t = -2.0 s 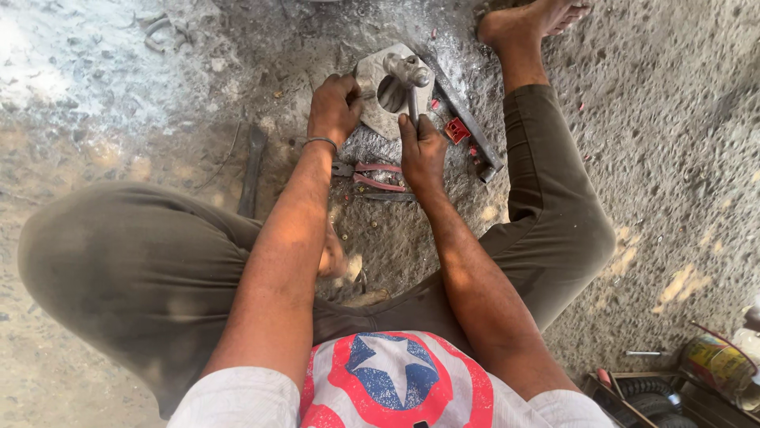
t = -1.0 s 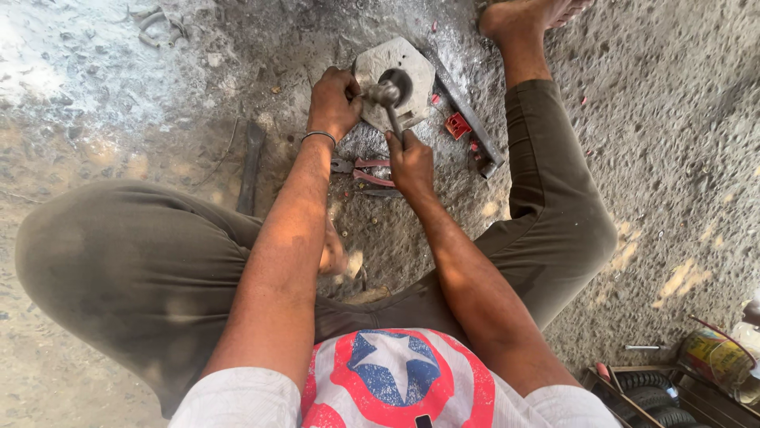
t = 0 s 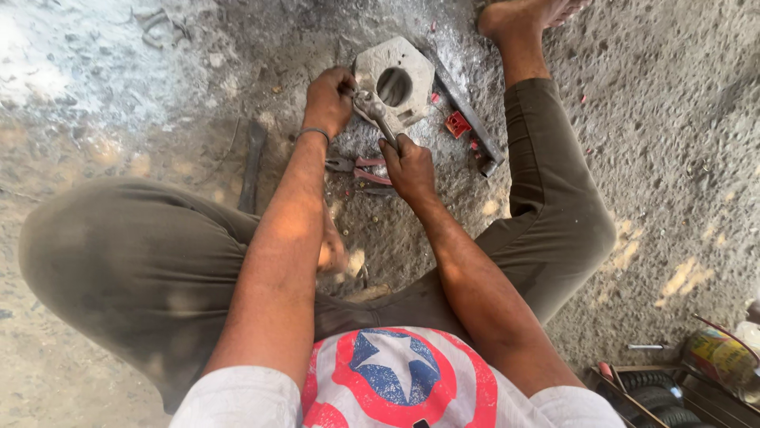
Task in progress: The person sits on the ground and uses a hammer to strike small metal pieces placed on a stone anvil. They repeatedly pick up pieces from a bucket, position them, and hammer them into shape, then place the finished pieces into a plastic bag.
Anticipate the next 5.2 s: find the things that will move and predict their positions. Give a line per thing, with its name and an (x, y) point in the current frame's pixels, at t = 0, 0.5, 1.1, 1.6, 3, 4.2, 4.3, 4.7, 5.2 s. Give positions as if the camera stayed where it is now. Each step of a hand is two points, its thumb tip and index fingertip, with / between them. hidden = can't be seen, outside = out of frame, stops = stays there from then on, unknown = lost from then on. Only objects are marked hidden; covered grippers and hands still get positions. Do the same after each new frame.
ball-peen hammer: (381, 124) (376, 159) (385, 160) (373, 160) (387, 104) (375, 163) stops
small metal clip: (354, 93) (361, 97) (365, 88) (364, 90) (366, 95) (369, 97) (380, 94) (373, 79) (347, 67)
left hand: (345, 88)/(355, 78) (360, 102)/(358, 92) (363, 90)/(361, 81) (361, 92)/(358, 82) (360, 93)/(359, 85) (368, 99)/(367, 90) (378, 97)/(377, 89) (386, 78)/(385, 61) (355, 53)/(354, 41)
right hand: (376, 137)/(386, 152) (370, 172)/(382, 177) (382, 165)/(384, 151) (365, 161)/(368, 164) (382, 109)/(384, 127) (369, 147)/(375, 145) (384, 120)/(392, 112) (405, 95)/(411, 93) (403, 99)/(409, 101)

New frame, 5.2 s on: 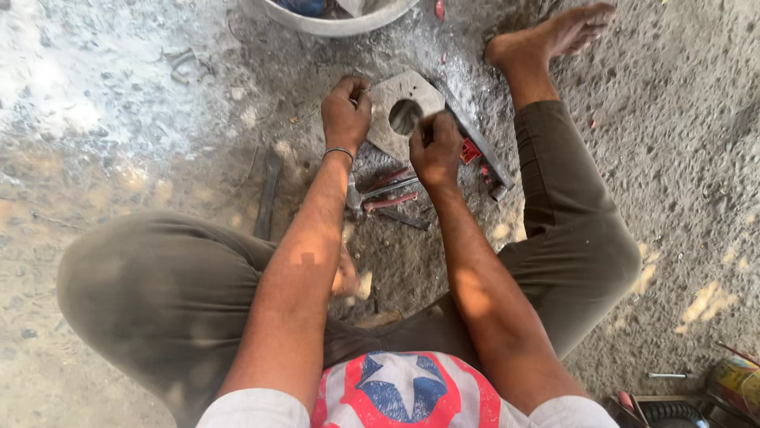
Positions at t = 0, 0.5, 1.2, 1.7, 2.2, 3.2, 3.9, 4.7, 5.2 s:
small metal clip: (361, 97) (363, 99) (414, 111) (419, 105) (404, 100) (375, 90) (374, 91) (372, 102) hidden
thin metal pin: (418, 117) (420, 117) (424, 119) (426, 114) (420, 121) (409, 136) (414, 119) (417, 115) (445, 5)
left hand: (369, 85)/(368, 74) (373, 92)/(371, 80) (426, 117)/(425, 110) (417, 116)/(431, 86) (379, 86)/(374, 66) (383, 94)/(380, 83) (384, 97)/(377, 91) (383, 102)/(378, 96) (333, 90)/(329, 87)
right hand: (414, 127)/(421, 130) (412, 124)/(422, 127) (415, 116)/(423, 118) (418, 111)/(427, 109) (411, 123)/(418, 130) (410, 123)/(419, 127) (411, 123)/(420, 128) (418, 122)/(426, 124) (450, 36)/(455, 39)

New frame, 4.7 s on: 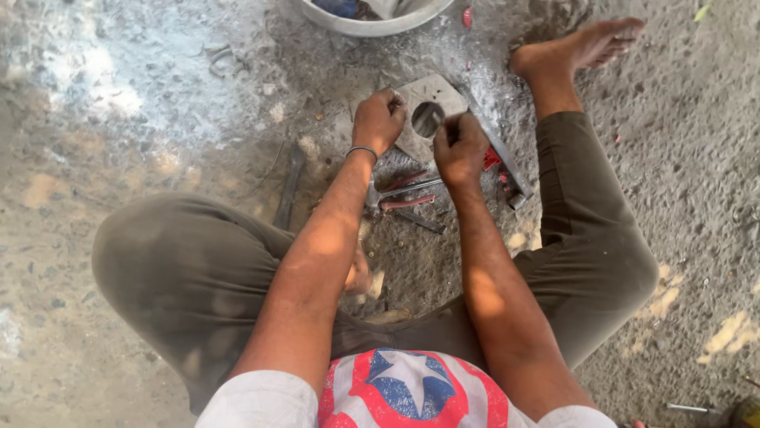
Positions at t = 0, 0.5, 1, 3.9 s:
thin metal pin: (438, 119) (472, 9) (478, 164) hidden
left hand: (406, 104)/(401, 98) (358, 91)/(355, 88) (249, 56)/(226, 56) (329, 31)/outside
right hand: (439, 126)/(447, 128) (476, 39)/(480, 42) (481, 164)/(486, 158) (504, 388)/(506, 389)

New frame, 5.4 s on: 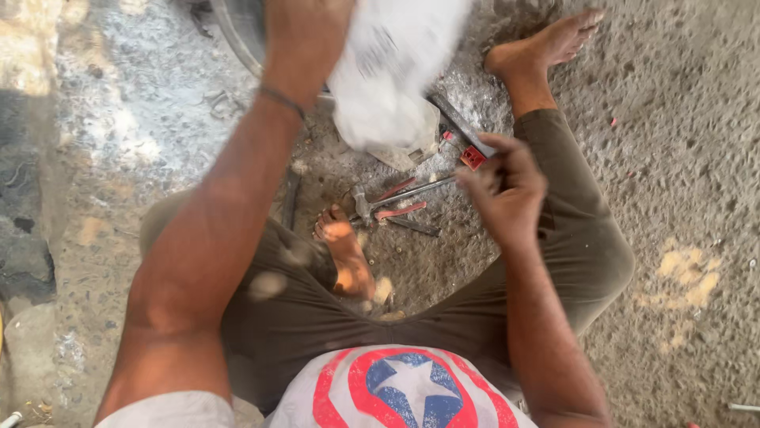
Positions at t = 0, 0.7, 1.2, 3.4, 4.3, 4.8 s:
white plastic bag: (389, 71) (467, 164) (462, 209) (323, 108) (430, 157) (506, 192)
handful of metal pieces: hidden hidden hidden (506, 399) (504, 400) (531, 401)
left hand: outside (426, 155)/(427, 143) (431, 209)/(438, 174) (327, 95)/(309, 97) unknown
right hand: (464, 174)/(485, 149) (493, 188)/(498, 188) (490, 203)/(502, 219) (507, 401)/(532, 408) (490, 388)/(503, 383) (536, 391)/(546, 391)

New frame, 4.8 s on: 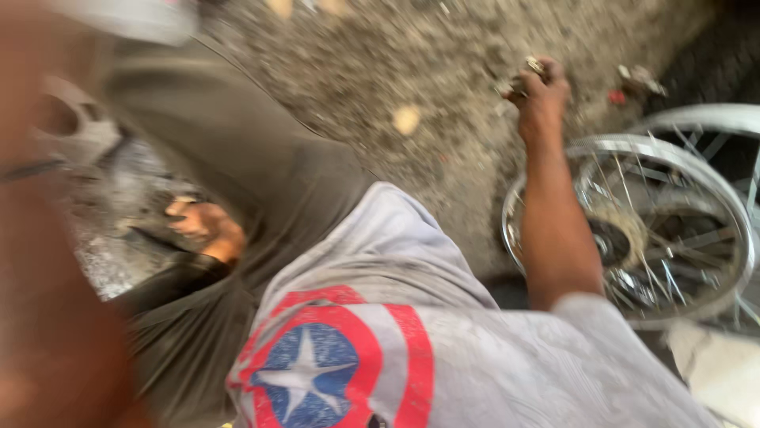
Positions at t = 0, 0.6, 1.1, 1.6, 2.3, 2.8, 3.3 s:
white plastic bag: (137, 17) (357, 11) (351, 34) (346, 53) (332, 46) (332, 52) (351, 12)
handful of metal pieces: (525, 78) (365, 14) (347, 28) (331, 39) (328, 37) (328, 41) hidden
left hand: (131, 13)/outside (331, 35)/outside unknown
right hand: (518, 64)/(527, 51) (362, 22)/outside (488, 83)/(508, 69) (489, 87)/(498, 81) (488, 64)/(503, 52) (544, 100)/(557, 81) (451, 37)/(460, 30)

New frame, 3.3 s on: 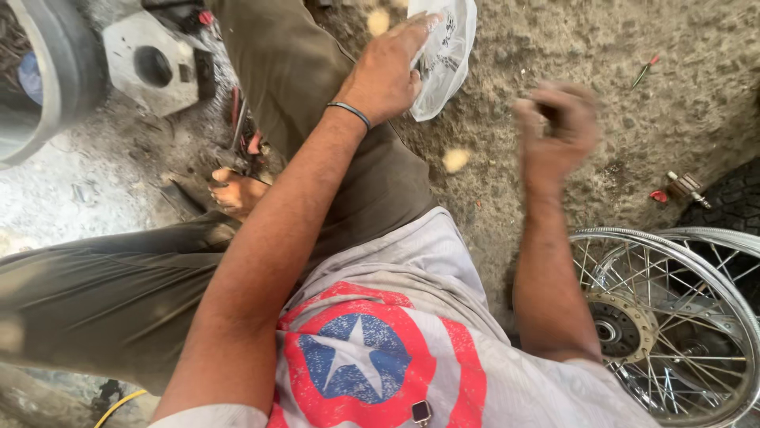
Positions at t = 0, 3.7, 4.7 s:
white plastic bag: (442, 53) hidden outside
small metal clip with looped end: hidden (144, 170) (62, 145)
left hand: (413, 70)/(430, 19) (144, 172)/(138, 173) (47, 142)/(62, 146)
right hand: (525, 100)/(536, 97) (266, 125)/(269, 113) (275, 133)/(260, 118)

